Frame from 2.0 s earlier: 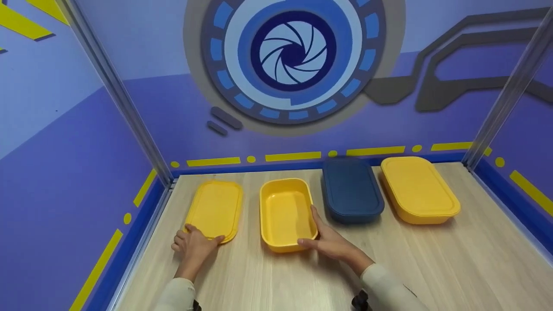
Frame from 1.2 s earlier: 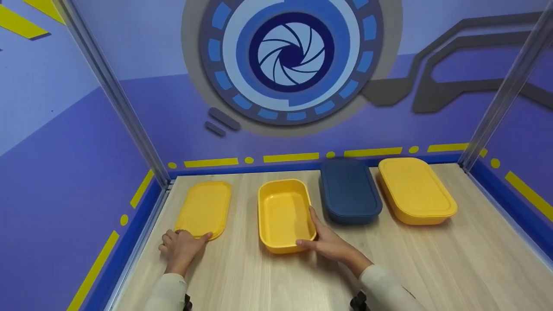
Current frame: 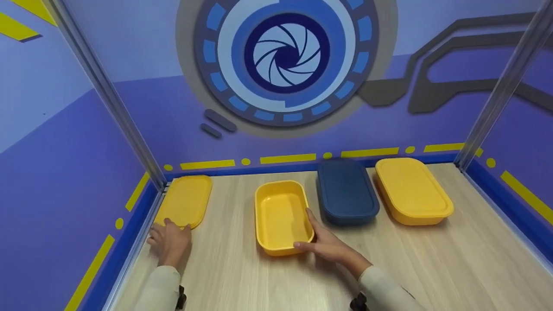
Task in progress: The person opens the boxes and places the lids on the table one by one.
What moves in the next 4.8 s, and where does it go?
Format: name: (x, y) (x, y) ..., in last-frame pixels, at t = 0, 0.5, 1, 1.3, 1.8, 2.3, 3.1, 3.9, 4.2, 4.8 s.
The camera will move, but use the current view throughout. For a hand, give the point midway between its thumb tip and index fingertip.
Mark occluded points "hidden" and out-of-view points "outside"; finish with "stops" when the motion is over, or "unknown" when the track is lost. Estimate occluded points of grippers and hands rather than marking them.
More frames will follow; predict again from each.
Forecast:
open yellow plastic box: (283, 219) (284, 218) (284, 218) (279, 219) (249, 213) (222, 204) stops
left hand: (183, 226) (245, 237) (263, 245) (256, 244) (224, 235) (200, 227) (200, 220) (268, 246) (269, 252) (269, 253)
right hand: (304, 227) (320, 228) (334, 227) (339, 226) (346, 226) (349, 227) (355, 223) (365, 197) (364, 194) (360, 203)

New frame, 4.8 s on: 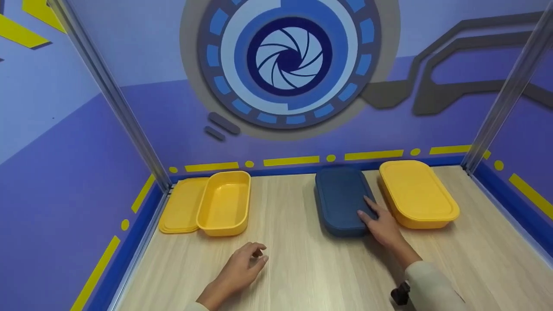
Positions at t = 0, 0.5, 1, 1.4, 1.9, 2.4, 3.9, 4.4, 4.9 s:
dark blue plastic lid: (346, 198) (341, 222) (342, 224) (343, 224) (342, 225) (342, 224) (343, 224) stops
dark blue plastic box: (346, 207) (340, 230) (341, 232) (342, 232) (341, 232) (341, 232) (343, 231) stops
left hand: (271, 256) (272, 254) (282, 262) (307, 258) (332, 244) (346, 245) (354, 250) (359, 251) (362, 247)
right hand: (363, 206) (360, 231) (367, 231) (371, 244) (366, 249) (367, 248) (367, 248) (366, 248) (370, 245)

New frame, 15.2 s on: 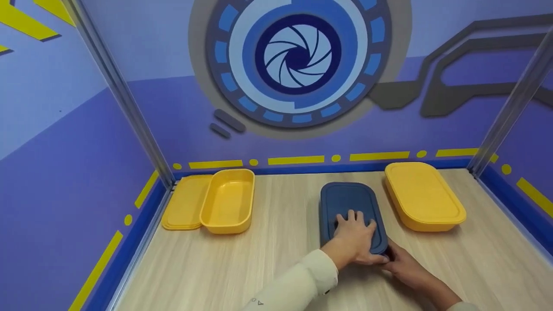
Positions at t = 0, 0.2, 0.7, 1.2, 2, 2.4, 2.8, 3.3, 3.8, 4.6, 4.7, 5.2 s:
right hand: (377, 248) (379, 249) (378, 251) (378, 251) (378, 250) (375, 248) (373, 246) (373, 245) (371, 246) (375, 235) (376, 235) (371, 237)

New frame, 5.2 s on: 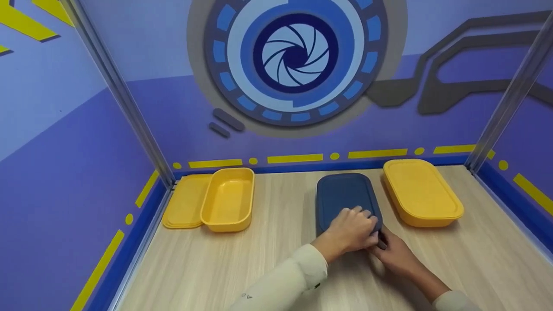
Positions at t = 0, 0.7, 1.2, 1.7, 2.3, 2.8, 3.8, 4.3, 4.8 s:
dark blue plastic lid: (348, 206) (346, 204) (337, 192) (326, 175) (316, 186) (305, 197) (290, 209) (279, 209) (274, 205)
left hand: (374, 231) (370, 227) (358, 210) (327, 197) (314, 201) (296, 205) (279, 238) (275, 237) (269, 232)

